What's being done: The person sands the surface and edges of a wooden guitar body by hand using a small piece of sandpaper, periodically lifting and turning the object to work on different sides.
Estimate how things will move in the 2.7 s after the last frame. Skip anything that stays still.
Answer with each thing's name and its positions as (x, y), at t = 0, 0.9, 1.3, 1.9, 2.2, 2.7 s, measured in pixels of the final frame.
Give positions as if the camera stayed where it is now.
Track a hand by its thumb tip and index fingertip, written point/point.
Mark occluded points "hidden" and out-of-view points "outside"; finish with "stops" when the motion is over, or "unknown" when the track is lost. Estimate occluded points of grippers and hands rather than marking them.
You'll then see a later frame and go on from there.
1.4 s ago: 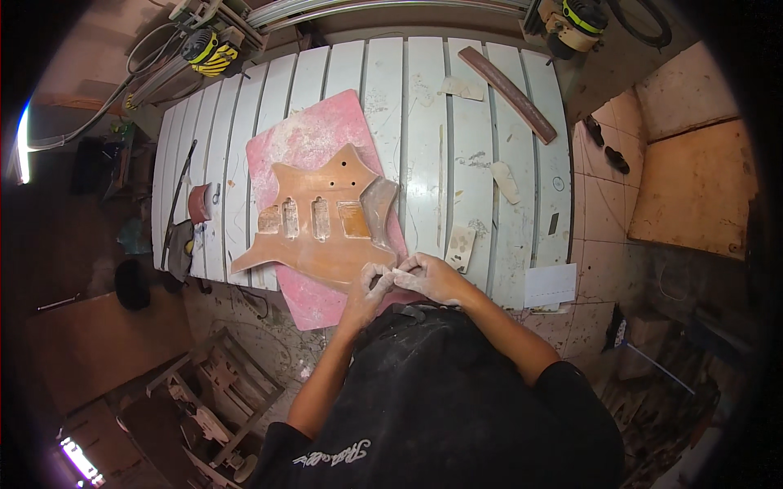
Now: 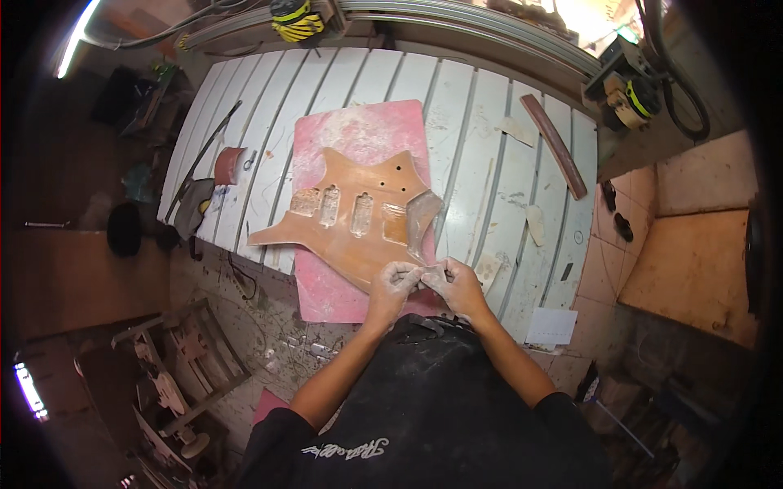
small piece of sandpaper: (421, 276) (419, 237) (419, 248) stops
left hand: (414, 268)/(419, 271) (384, 202)/(357, 187) stops
right hand: (422, 277)/(427, 274) (417, 241)/(420, 243) (418, 249)/(418, 245) stops

